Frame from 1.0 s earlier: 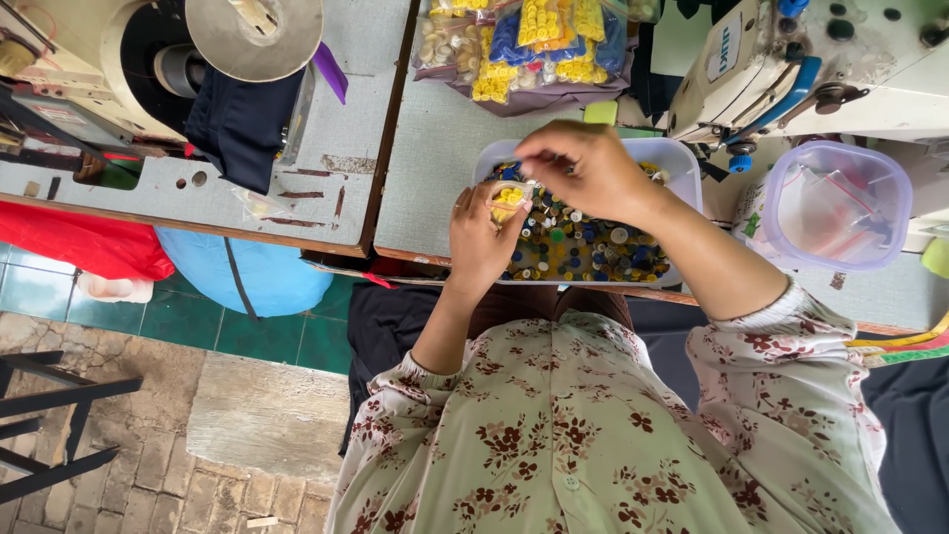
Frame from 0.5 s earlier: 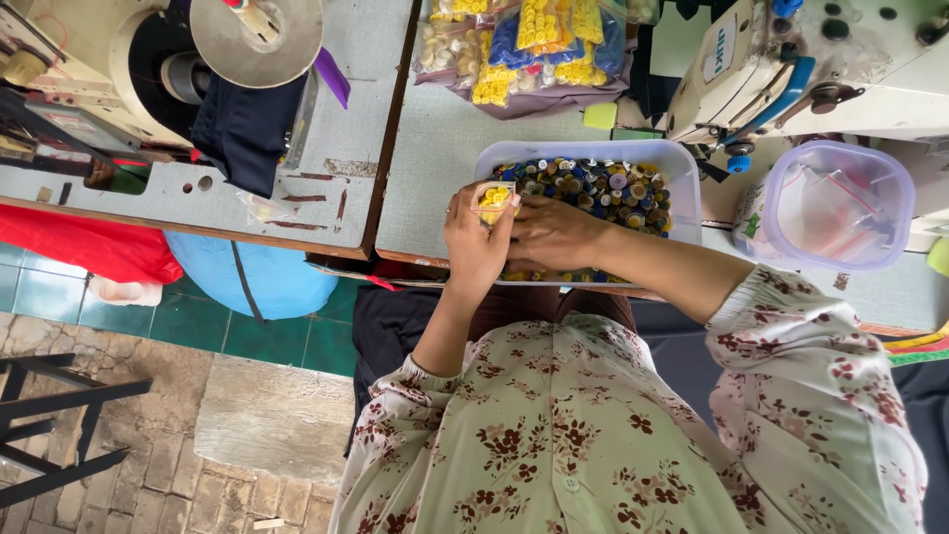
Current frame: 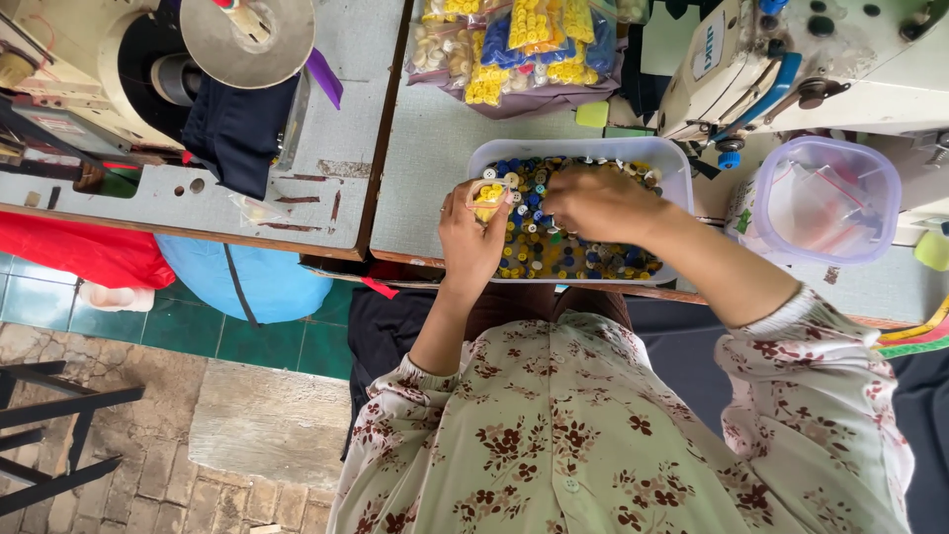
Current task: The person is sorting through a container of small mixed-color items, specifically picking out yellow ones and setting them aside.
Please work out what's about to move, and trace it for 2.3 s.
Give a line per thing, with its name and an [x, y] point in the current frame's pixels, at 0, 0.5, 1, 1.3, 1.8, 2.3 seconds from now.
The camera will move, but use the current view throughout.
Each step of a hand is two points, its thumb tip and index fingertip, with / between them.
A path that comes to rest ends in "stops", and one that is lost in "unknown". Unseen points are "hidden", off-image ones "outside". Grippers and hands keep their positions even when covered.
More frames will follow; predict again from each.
right hand: [563, 216]/[553, 219] [515, 248]/[522, 249] [529, 262]/[523, 262] [541, 213]/[534, 220] [511, 176]/[511, 188] [541, 281]/[523, 288]

